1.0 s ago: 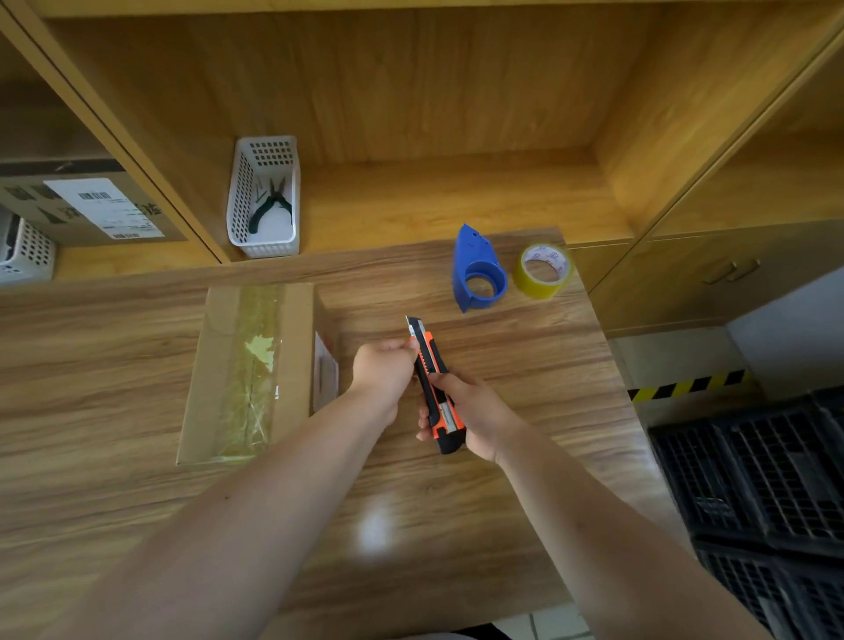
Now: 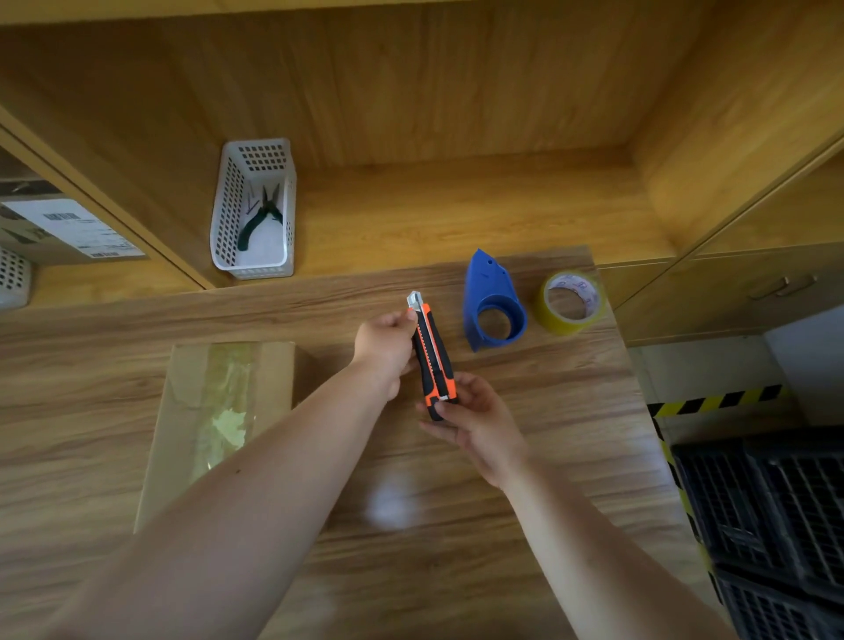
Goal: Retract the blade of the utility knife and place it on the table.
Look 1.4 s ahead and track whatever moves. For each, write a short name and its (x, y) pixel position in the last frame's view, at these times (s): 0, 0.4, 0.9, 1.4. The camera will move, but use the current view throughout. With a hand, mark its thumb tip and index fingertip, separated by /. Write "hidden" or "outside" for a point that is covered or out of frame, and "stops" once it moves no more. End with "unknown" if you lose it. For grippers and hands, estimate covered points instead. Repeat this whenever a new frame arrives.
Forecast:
orange and black utility knife: (431, 355) (436, 332) (435, 329) (438, 325)
left hand: (412, 314)/(418, 316) (432, 326)/(422, 303) stops
right hand: (434, 407)/(440, 381) (440, 374)/(444, 355) (437, 365)/(436, 349) (432, 370)/(435, 341)

